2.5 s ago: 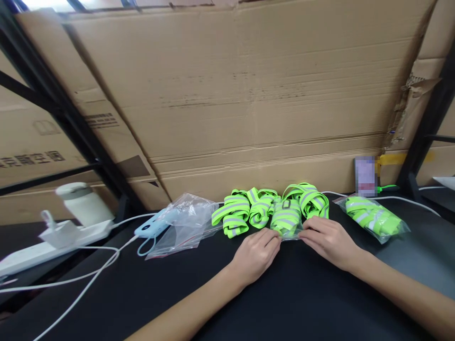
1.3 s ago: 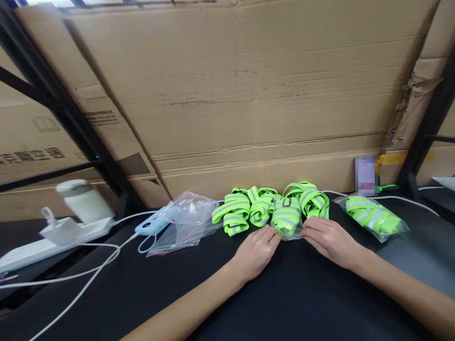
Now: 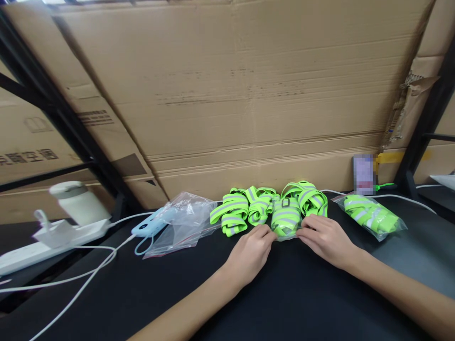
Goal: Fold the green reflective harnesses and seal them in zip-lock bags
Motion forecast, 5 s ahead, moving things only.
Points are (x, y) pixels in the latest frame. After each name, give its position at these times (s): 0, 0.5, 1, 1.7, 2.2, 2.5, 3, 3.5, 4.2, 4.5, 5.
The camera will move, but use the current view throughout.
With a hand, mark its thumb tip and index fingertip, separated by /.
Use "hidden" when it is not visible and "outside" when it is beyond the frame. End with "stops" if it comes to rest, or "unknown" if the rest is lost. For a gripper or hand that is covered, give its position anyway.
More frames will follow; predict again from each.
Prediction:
left hand: (269, 238)/(275, 242) (266, 236)/(273, 242) (271, 237)/(276, 241) (279, 239)/(281, 243) (281, 240)/(284, 245) (283, 240)/(285, 244) (286, 241)/(288, 243) (285, 240)/(289, 242) (291, 243)/(291, 245) (287, 240)/(288, 243) (283, 234)/(278, 236)
right hand: (301, 233)/(299, 236) (300, 233)/(298, 236) (300, 234)/(298, 237) (298, 235)/(297, 239) (297, 237)/(295, 240) (297, 237)/(295, 240) (298, 237)/(297, 241) (299, 237)/(297, 241) (297, 240)/(296, 245) (300, 238)/(296, 243) (300, 234)/(294, 229)

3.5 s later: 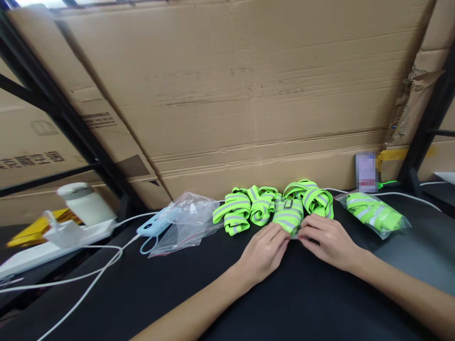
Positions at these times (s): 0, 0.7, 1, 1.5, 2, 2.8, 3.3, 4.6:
green harness in zip-lock bag: (288, 217) (286, 215) (286, 214) (286, 214) (282, 222) (319, 207) (334, 202) (333, 200)
clear empty zip-lock bag: (191, 217) (191, 217) (191, 217) (191, 217) (191, 217) (191, 217) (191, 217) (287, 229)
left hand: (288, 239)/(291, 241) (293, 241)/(293, 244) (290, 238)/(291, 242) (285, 233)/(281, 234) (255, 218)/(257, 227) (279, 234)/(280, 229) (275, 231)/(277, 234) (268, 240)/(276, 247)
right hand: (301, 235)/(300, 239) (300, 239)/(299, 244) (302, 236)/(298, 241) (303, 233)/(296, 228) (299, 232)/(298, 203) unknown

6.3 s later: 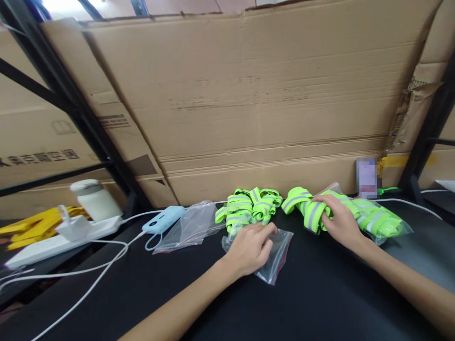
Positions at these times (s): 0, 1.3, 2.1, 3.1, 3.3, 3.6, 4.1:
clear empty zip-lock bag: (264, 253) (217, 255) stops
green reflective harness: (309, 208) (302, 234) (294, 233) (301, 246) (300, 242) (301, 262) (295, 246)
left hand: (269, 237)/(275, 238) (283, 239)/(280, 229) (272, 244)/(282, 227) (284, 247)/(286, 239) (284, 245)/(292, 241) (291, 253)/(293, 232) (279, 239)/(290, 235)
right hand: (324, 211)/(313, 202) (317, 206)/(315, 196) (307, 235)/(304, 217) (303, 261)/(314, 251) (304, 253)/(315, 252) (325, 288)/(302, 264) (310, 276)/(295, 247)

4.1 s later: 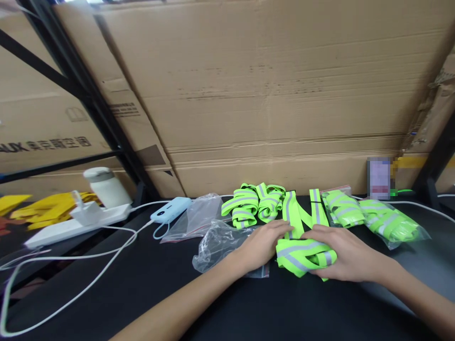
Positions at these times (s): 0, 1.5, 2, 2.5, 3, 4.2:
green reflective harness: (304, 244) (306, 240) (309, 238) (310, 231) (304, 224) (305, 236)
left hand: (286, 236)/(297, 232) (298, 259)/(286, 253) (297, 254)/(295, 230) (275, 206)/(277, 212) (260, 191)/(260, 209) (270, 207)/(258, 204)
right hand: (318, 275)/(302, 245) (312, 242)/(313, 235) (322, 228)/(319, 229) (349, 195)/(342, 211) (349, 195)/(348, 199) (332, 202)/(332, 209)

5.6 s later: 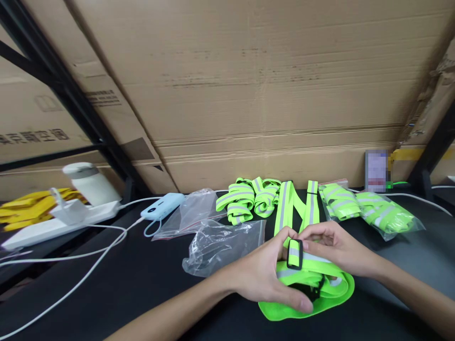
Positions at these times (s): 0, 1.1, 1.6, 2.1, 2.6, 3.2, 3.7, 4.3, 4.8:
green reflective harness: (306, 263) (304, 261) (306, 259) (304, 237) (294, 224) (289, 219) (295, 225) (299, 230) (305, 228)
left hand: (309, 317)/(303, 252) (301, 255)/(299, 250) (293, 305)/(309, 270) (291, 238)/(288, 223) (281, 215)/(278, 209) (273, 209)/(270, 203) (278, 223)/(278, 214) (286, 229)/(284, 217) (312, 274)/(304, 220)
right hand: (301, 251)/(297, 251) (306, 280)/(295, 243) (309, 275)/(307, 261) (306, 236)/(304, 226) (313, 216)/(307, 206) (313, 221)/(320, 233) (307, 234)/(308, 207) (303, 232)/(301, 215) (312, 222)/(311, 211)

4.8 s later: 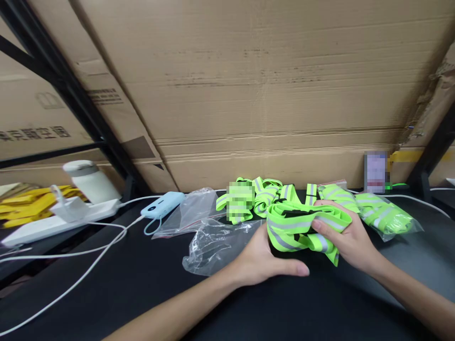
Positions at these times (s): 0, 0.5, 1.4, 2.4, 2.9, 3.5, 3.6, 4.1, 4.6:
green reflective harness: (304, 227) (307, 248) (321, 275) (313, 255) (309, 246) (313, 233) (311, 229) (310, 232) (307, 229)
left hand: (311, 272)/(303, 219) (300, 247)/(299, 236) (330, 255)/(332, 234) (320, 320)/(312, 270) (312, 304)/(304, 257) (299, 243)/(301, 242) (296, 235)/(293, 244) (294, 226)/(290, 225) (298, 258)/(291, 226)
right hand: (312, 222)/(311, 211) (320, 259)/(316, 246) (362, 296)/(349, 285) (320, 264)/(321, 259) (316, 235)/(314, 236) (340, 284)/(325, 232) (346, 291)/(321, 228) (322, 240)/(340, 248) (317, 231)/(317, 226)

